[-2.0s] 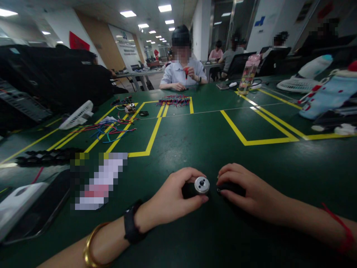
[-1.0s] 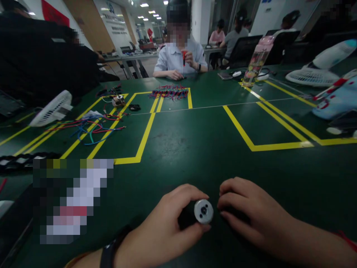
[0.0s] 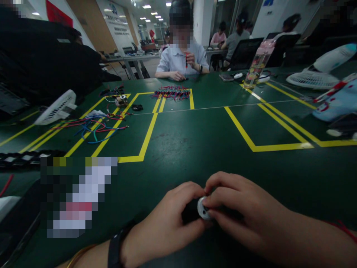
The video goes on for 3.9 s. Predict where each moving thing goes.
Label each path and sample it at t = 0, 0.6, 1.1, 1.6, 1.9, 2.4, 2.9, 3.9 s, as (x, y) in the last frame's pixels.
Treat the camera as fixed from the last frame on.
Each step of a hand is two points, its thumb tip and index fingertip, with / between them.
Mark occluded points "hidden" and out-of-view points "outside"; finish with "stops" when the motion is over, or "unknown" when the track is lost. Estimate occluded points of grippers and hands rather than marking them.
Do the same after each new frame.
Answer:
small dark metal gear: (206, 206) (207, 207) (207, 207) (205, 204) (221, 201) (223, 202) (207, 199) (204, 200)
left hand: (208, 223)/(213, 205) (209, 225)/(214, 201) (209, 225)/(213, 201) (207, 219)/(210, 204) (208, 222)/(213, 201) (206, 219)/(211, 199) stops
right hand: (214, 215)/(204, 213) (241, 190)/(238, 181) (234, 205)/(228, 201) (213, 208)/(207, 207) (230, 205)/(223, 205) (232, 209)/(225, 201) (214, 204)/(210, 201) (221, 204)/(216, 193)

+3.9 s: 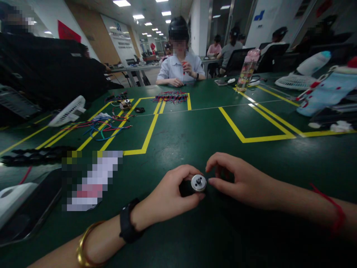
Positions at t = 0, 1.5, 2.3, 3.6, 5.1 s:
small dark metal gear: (199, 182) (210, 180) (200, 180) (217, 189) (199, 181)
right hand: (213, 183)/(209, 175) (215, 185)/(210, 182) (221, 175)/(218, 175) (223, 194)/(216, 188) (225, 171)/(221, 168)

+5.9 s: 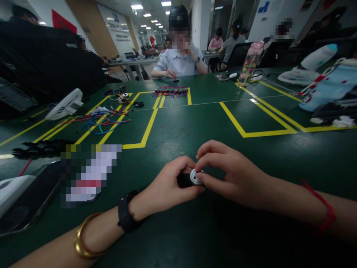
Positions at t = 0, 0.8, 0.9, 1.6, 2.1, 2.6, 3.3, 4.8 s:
small dark metal gear: (197, 173) (215, 183) (215, 183) (196, 174) (197, 174) (197, 174) (213, 183) (197, 174)
left hand: (202, 188)/(197, 176) (203, 191)/(201, 170) (205, 195)/(201, 167) (203, 188)/(197, 175) stops
right hand: (202, 175)/(197, 173) (227, 155)/(225, 156) (227, 155)/(226, 156) (199, 176)/(196, 173) (223, 174)/(220, 176) (221, 183)/(216, 184) (220, 186)/(214, 184) (218, 167)/(213, 164)

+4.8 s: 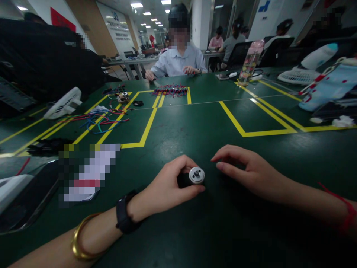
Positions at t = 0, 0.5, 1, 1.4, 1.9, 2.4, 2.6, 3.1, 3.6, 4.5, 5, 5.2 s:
small dark metal gear: (197, 173) (197, 173) (197, 173) (214, 180) (215, 183) (203, 164) (197, 173) (198, 173) (198, 173) (198, 173) (210, 174) (197, 172)
right hand: (218, 166)/(212, 163) (222, 176)/(217, 175) (202, 174)/(200, 168) (219, 183)/(215, 182) (225, 174)/(221, 171) (209, 169)/(204, 166) (201, 177)/(194, 176) (226, 162)/(223, 160) (212, 174)/(206, 171) (224, 171)/(220, 166) (215, 176)/(209, 175) (202, 173)/(196, 171)

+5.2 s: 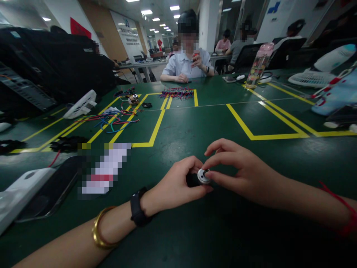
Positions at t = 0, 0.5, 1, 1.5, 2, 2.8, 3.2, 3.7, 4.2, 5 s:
small dark metal gear: (205, 172) (205, 174) (205, 174) (218, 177) (222, 184) (202, 174) (203, 174) (203, 174) (209, 166) (222, 184)
right hand: (210, 174)/(204, 172) (231, 163)/(228, 164) (222, 183)/(216, 180) (223, 179)/(220, 179) (236, 157)/(236, 157) (204, 179)/(201, 176) (231, 165)/(226, 163) (231, 174)/(226, 174) (213, 169)/(211, 167) (230, 175)/(228, 174)

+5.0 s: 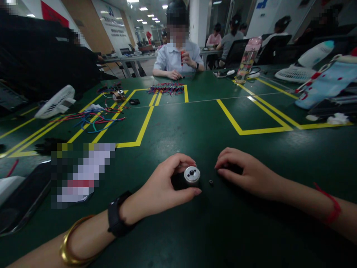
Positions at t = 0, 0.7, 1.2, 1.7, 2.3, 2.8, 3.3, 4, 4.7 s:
small dark metal gear: (211, 182) (193, 171) (193, 172) (193, 172) (194, 168) (212, 180) (212, 180) (194, 172) (192, 172)
right hand: (220, 172)/(217, 170) (196, 176)/(190, 174) (223, 162)/(220, 162) (220, 172)/(216, 171) (198, 170)/(194, 168) (218, 176)/(213, 171) (221, 176)/(216, 172) (200, 175)/(195, 170) (220, 166)/(216, 165)

